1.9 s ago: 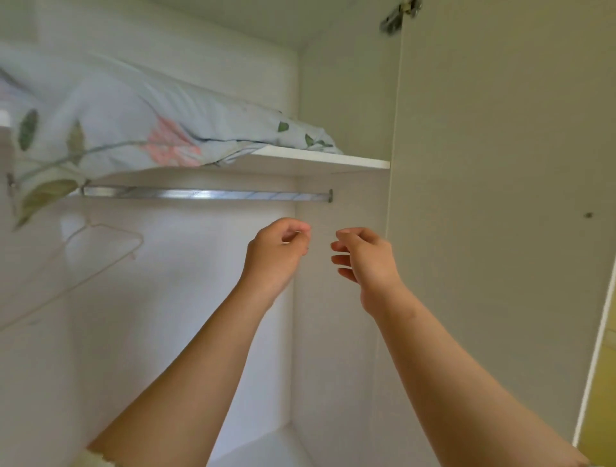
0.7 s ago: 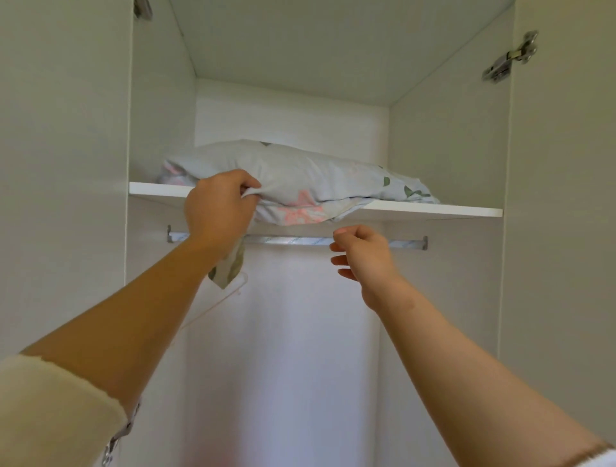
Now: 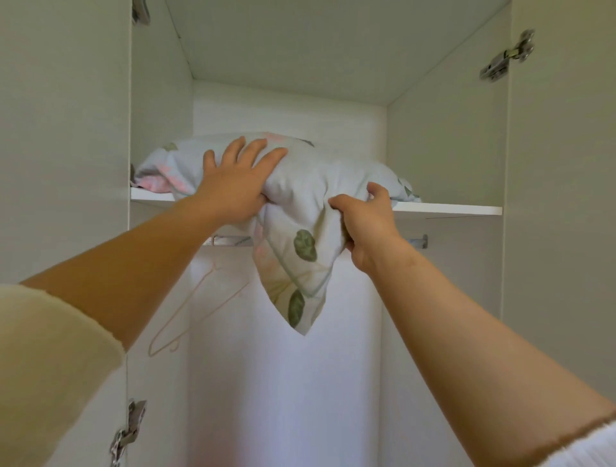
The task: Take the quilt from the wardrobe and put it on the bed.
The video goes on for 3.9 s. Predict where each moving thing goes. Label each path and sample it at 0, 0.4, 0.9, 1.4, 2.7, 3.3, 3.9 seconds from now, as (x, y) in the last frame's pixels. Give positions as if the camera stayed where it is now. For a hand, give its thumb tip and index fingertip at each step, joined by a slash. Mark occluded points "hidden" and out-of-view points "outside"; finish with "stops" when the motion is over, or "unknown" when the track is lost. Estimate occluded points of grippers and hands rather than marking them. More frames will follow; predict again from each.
floral pillow-like quilt: (284, 188) (296, 196) (309, 231) (309, 244) (319, 234) (330, 250) (333, 241)
left hand: (263, 192)/(280, 150) (319, 193)/(327, 184) (313, 204)/(304, 173) (289, 232)/(307, 216) (301, 203)/(299, 210) (322, 177)/(284, 145) (311, 172)/(262, 141)
right hand: (332, 195)/(366, 181) (392, 196)/(405, 166) (356, 208)/(366, 190) (334, 198)/(350, 182) (347, 202)/(342, 206) (345, 200)/(374, 173) (360, 188)/(402, 168)

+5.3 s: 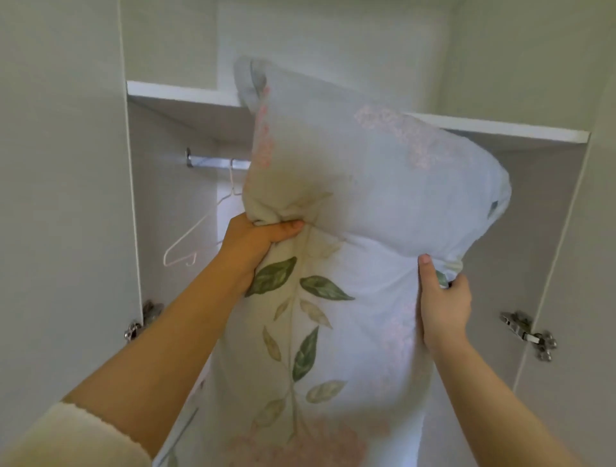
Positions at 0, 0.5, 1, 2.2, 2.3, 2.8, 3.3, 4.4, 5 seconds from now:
floral pillow-like quilt: (337, 299) (325, 444) outside outside outside outside outside outside outside
white wardrobe door: (63, 250) (63, 250) (63, 250) outside outside outside (263, 366) (239, 326) (239, 326)
white wardrobe door: (582, 337) (582, 337) (582, 337) (582, 337) (582, 337) (582, 337) (582, 337) (582, 337) outside
left hand: (306, 225)/(295, 210) (312, 380)/(305, 356) outside outside outside outside outside outside outside
right hand: (422, 255)/(426, 264) (405, 336)/(424, 335) (321, 422)/(339, 415) outside outside outside outside outside outside

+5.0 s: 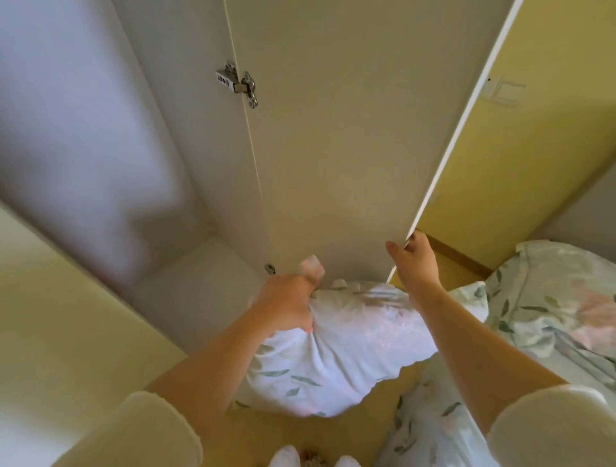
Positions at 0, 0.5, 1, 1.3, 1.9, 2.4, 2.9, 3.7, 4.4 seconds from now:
floral pillow-like quilt: (337, 347) (264, 398) (88, 464) (23, 453) (11, 418) outside outside hidden hidden
white wardrobe door: (356, 144) (292, 159) (121, 148) (78, 142) (87, 147) (93, 257) hidden hidden hidden
left hand: (311, 325)/(313, 302) (217, 355)/(220, 327) (31, 421)/(35, 394) outside outside outside unknown
right hand: (387, 241)/(395, 238) (299, 297)/(309, 298) (139, 312)/(141, 270) (70, 304)/(59, 250) (46, 265)/(35, 225) outside unknown

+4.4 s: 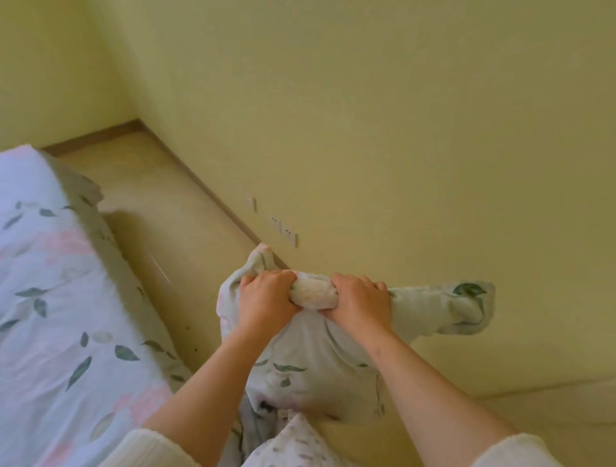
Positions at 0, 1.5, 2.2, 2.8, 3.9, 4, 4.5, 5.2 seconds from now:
floral pillow-like quilt: (318, 347) (85, 99) (32, 54) outside outside outside outside outside
left hand: (306, 295)/(297, 284) (59, 84)/(56, 83) (7, 44)/(4, 44) outside outside outside outside outside
right hand: (315, 298)/(326, 289) (68, 80)/(74, 79) (13, 42)/(18, 39) outside outside outside outside outside

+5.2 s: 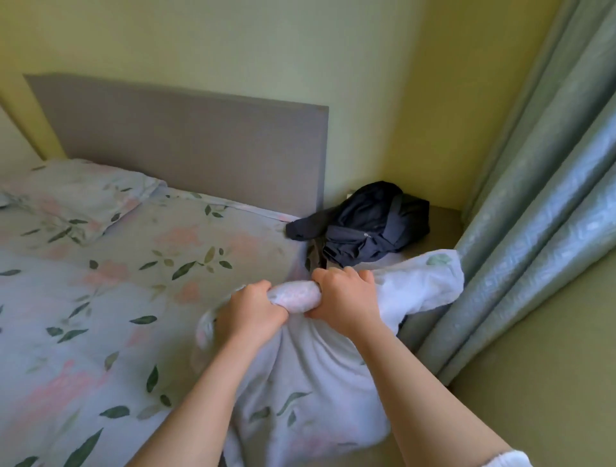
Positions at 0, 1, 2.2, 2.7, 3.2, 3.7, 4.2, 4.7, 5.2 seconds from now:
floral pillow-like quilt: (313, 366) (210, 213) (220, 253) (221, 263) (213, 236) (203, 210) (211, 227) (212, 218) (215, 215)
left hand: (276, 314)/(264, 308) (168, 176)/(167, 169) (209, 259)/(183, 269) (204, 270)/(188, 280) (184, 239)/(188, 240) (175, 202)/(162, 210) (214, 239)/(192, 250) (211, 237)/(207, 244) (229, 235)/(209, 239)
right hand: (308, 300)/(315, 285) (192, 162)/(187, 157) (234, 247)/(241, 235) (230, 257)/(238, 250) (222, 221)/(227, 223) (209, 181)/(209, 176) (235, 216)/(245, 207) (252, 202)/(257, 205) (253, 214)/(251, 209)

